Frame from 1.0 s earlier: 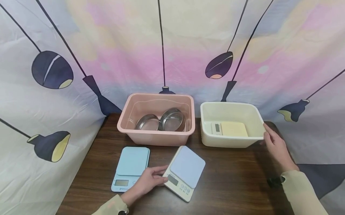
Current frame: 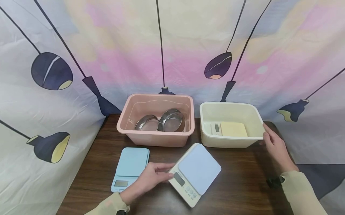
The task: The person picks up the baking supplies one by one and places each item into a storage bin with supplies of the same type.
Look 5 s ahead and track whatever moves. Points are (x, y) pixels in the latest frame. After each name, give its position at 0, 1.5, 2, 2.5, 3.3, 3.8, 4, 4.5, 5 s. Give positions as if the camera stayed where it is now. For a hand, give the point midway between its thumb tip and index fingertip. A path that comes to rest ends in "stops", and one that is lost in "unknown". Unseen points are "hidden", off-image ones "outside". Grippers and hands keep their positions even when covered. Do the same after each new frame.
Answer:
white kitchen scale with pale lavender platform: (195, 174) (224, 117) (234, 108) (234, 113) (237, 124) (238, 127) (238, 127) (236, 127) (235, 127)
left hand: (170, 171) (199, 109) (214, 99) (218, 104) (223, 114) (223, 116) (222, 116) (216, 120) (215, 120)

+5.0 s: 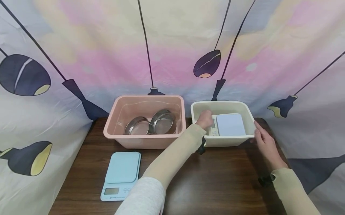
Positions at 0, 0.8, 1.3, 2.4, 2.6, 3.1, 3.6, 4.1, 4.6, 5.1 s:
left hand: (206, 120) (216, 115) (215, 121) (187, 143) (181, 149) (165, 161) (144, 162) (119, 160) (109, 163) (108, 167)

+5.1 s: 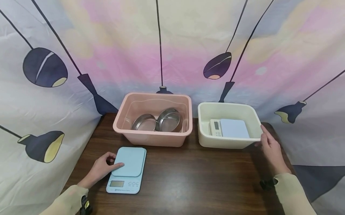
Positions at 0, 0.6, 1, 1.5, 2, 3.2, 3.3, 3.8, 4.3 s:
light blue kitchen scale: (127, 170) (127, 170) (126, 170) (127, 170) (128, 171) (142, 176) (144, 177) (154, 178) (168, 179)
left hand: (115, 161) (111, 170) (111, 170) (109, 172) (108, 175) (121, 171) (123, 171) (132, 169) (145, 169)

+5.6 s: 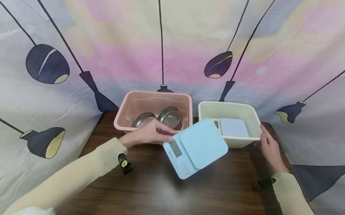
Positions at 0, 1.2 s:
light blue kitchen scale: (196, 148) (225, 107)
left hand: (172, 137) (203, 101)

